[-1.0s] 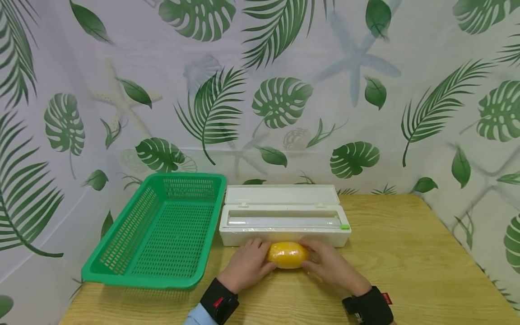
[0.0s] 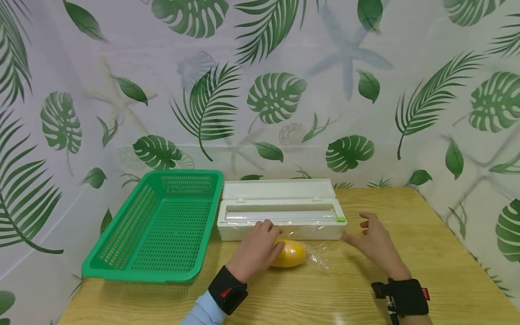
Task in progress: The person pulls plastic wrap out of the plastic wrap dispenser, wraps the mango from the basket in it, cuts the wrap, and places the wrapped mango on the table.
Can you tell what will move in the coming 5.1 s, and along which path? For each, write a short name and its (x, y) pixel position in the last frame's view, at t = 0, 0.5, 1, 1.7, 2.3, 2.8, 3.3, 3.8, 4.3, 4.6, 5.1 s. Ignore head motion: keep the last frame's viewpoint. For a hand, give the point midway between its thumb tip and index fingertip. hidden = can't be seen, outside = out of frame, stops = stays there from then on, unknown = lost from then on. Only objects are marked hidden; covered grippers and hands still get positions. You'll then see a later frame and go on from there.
yellow mango: (288, 254) (279, 248) stops
clear plastic wrap sheet: (299, 247) (251, 252) stops
left hand: (289, 231) (324, 215) (343, 217) (341, 217) (342, 214) (341, 214) (341, 215) (342, 215) (343, 214) (338, 217) (331, 218)
right hand: (350, 218) (335, 218) (338, 228) (338, 219) (336, 219) (336, 216) stops

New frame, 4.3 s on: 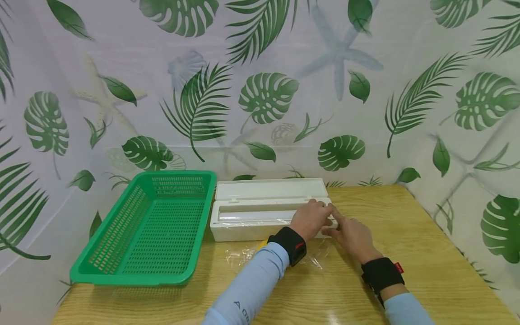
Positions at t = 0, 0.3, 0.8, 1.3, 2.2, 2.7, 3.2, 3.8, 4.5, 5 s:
left hand: (335, 213) (330, 215) (323, 217) (323, 217) (314, 214) (311, 215) (304, 215) (301, 216) stops

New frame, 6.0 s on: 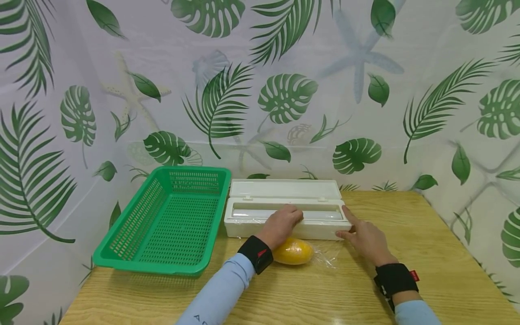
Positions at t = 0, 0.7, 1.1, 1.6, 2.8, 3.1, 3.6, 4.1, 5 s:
left hand: (305, 216) (302, 217) (300, 217) (298, 216) (295, 216) (294, 216) (290, 216) (287, 215) (285, 215)

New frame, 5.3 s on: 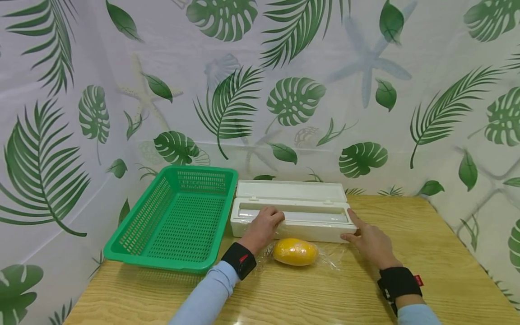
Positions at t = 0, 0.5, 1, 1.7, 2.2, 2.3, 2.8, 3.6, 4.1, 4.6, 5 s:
left hand: (289, 216) (287, 216) (286, 216) (283, 216) (279, 217) (278, 217) (276, 216) (272, 216) stops

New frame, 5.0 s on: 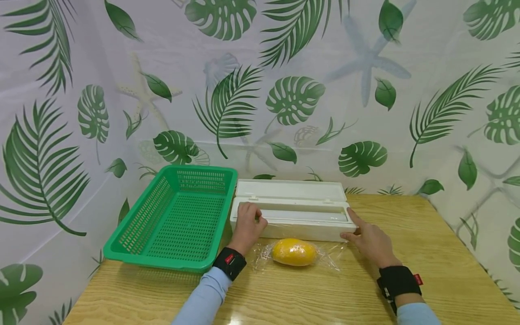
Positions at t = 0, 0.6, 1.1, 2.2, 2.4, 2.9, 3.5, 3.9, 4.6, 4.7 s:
left hand: (268, 214) (265, 214) (263, 213) (262, 211) (262, 211) (262, 211) (261, 210) stops

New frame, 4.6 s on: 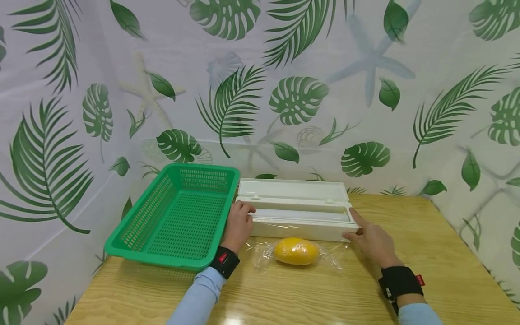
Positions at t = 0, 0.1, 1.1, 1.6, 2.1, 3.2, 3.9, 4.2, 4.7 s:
yellow mango: (297, 251) (297, 251) (302, 252) (306, 250) (307, 257) (306, 252) (306, 250) (305, 248) (297, 251)
clear plastic wrap sheet: (297, 246) (297, 246) (311, 249) (313, 248) (314, 252) (315, 250) (314, 248) (312, 246) (297, 249)
left hand: (260, 208) (260, 209) (304, 246) (305, 240) (307, 245) (307, 245) (305, 241) (305, 240) (300, 243)
right hand: (348, 216) (348, 216) (348, 216) (348, 216) (347, 217) (348, 219) (355, 215) (325, 232) (302, 241)

